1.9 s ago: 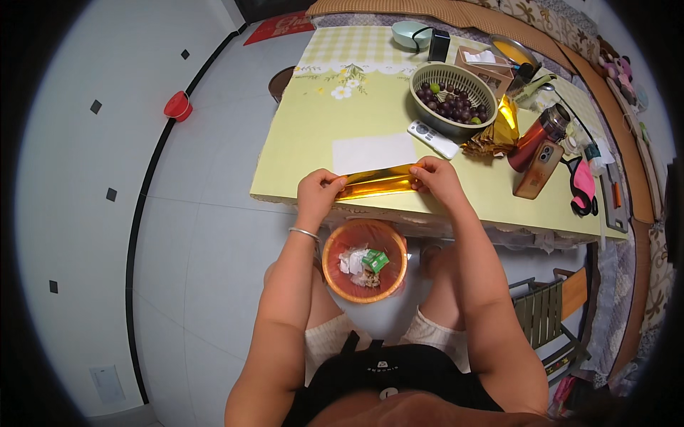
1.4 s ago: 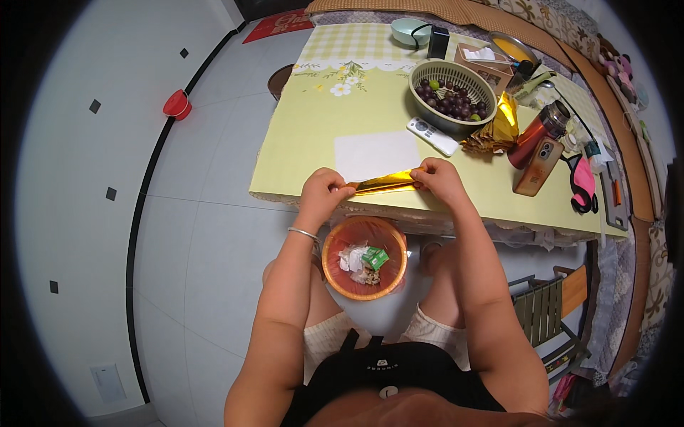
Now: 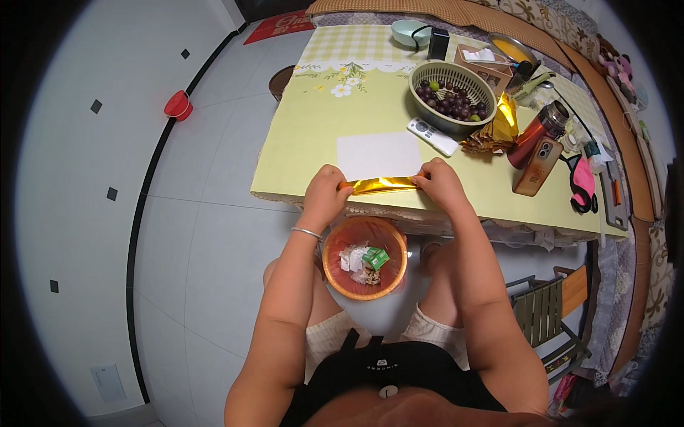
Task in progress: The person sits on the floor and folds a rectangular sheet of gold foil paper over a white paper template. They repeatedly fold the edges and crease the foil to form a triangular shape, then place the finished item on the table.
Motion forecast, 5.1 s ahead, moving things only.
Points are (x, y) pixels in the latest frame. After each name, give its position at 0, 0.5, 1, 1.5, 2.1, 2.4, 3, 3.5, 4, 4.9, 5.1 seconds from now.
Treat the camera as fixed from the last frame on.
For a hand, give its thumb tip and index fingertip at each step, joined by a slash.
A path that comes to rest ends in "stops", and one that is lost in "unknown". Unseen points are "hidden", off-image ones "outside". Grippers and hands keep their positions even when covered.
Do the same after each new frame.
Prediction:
left hand: (348, 189)/(342, 187) (349, 190)/(341, 187) (347, 193)/(342, 188) (360, 195)/(382, 181) (360, 195)/(384, 181) (358, 195)/(383, 182) (359, 196)/(383, 182) (358, 197)/(383, 182) (358, 198)/(383, 182) (342, 188)/(339, 176) (341, 187)/(336, 184)
right hand: (413, 180)/(421, 181) (414, 182)/(423, 184) (414, 182)/(423, 183) (414, 180)/(424, 183) (414, 180)/(424, 183) (412, 180)/(422, 183) (414, 180)/(422, 179) (417, 177)/(422, 176) (419, 166)/(419, 159) (387, 228)/(382, 179) (386, 227)/(379, 180)

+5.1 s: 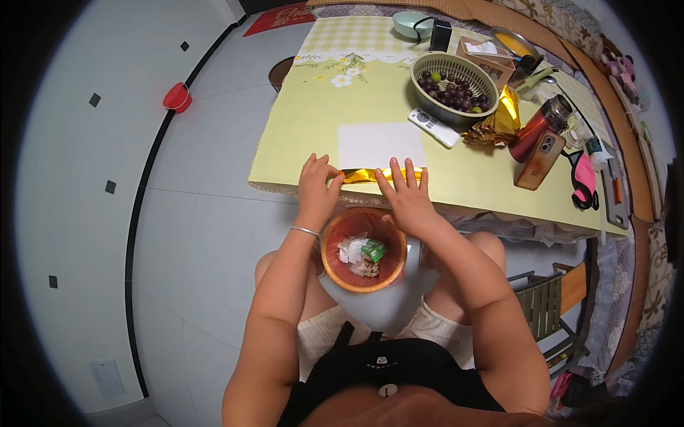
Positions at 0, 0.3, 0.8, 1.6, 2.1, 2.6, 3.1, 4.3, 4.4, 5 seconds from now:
gold foil sheet with white backing: (381, 154) (381, 154) (380, 154) (380, 154) (378, 153) (379, 154) (372, 166) (364, 173) (365, 173) (370, 174)
left hand: (341, 177)/(335, 174) (338, 176)/(333, 177) (394, 216)/(384, 173) (370, 216)/(348, 173) (389, 213)/(371, 168) (378, 202)/(344, 168) (367, 187)/(345, 168) (370, 193)/(365, 173) (383, 212)/(372, 179) (374, 207)/(375, 181)
right hand: (386, 218)/(379, 171) (390, 212)/(374, 173) (387, 212)/(377, 174) (409, 208)/(413, 167) (411, 208)/(414, 166) (410, 194)/(410, 169) (399, 188)/(403, 155) (394, 198)/(384, 176) (394, 197)/(389, 178) (396, 196)/(396, 182)

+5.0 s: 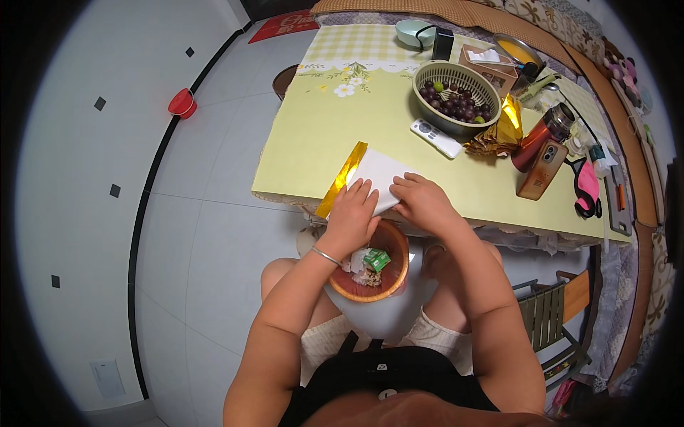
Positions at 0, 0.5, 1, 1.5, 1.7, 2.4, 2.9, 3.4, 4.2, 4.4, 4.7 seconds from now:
left hand: (376, 218)/(376, 192) (378, 223)/(378, 191) (378, 226)/(378, 190) (373, 217)/(374, 191) (376, 221)/(372, 191) (370, 225)/(378, 188) (368, 204)/(347, 169) (356, 199)/(343, 173) (359, 206)/(349, 178) (362, 211)/(350, 178) (362, 212)/(350, 179)
right hand: (398, 207)/(398, 193) (401, 210)/(397, 190) (403, 208)/(395, 186) (406, 202)/(404, 188) (406, 198)/(404, 188) (408, 187)/(405, 183) (404, 189)/(408, 183) (405, 193)/(400, 175) stops

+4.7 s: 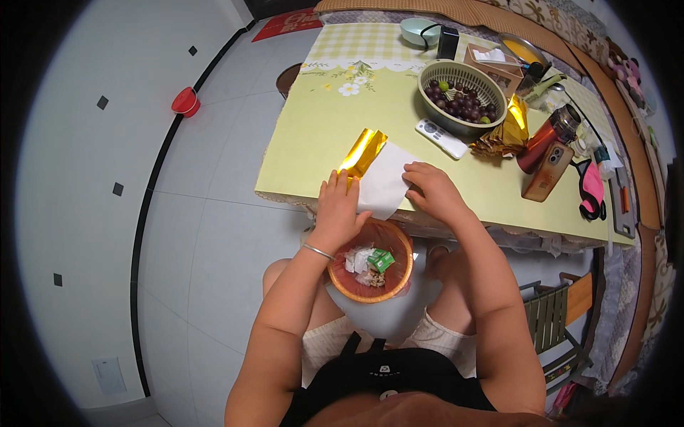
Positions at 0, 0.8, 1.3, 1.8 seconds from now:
left hand: (366, 213)/(354, 179) (358, 215)/(359, 182) (352, 211)/(366, 197) (355, 211)/(366, 200)
right hand: (409, 193)/(407, 177) (410, 183)/(413, 185) (410, 188)/(402, 173) (401, 199)/(383, 184)

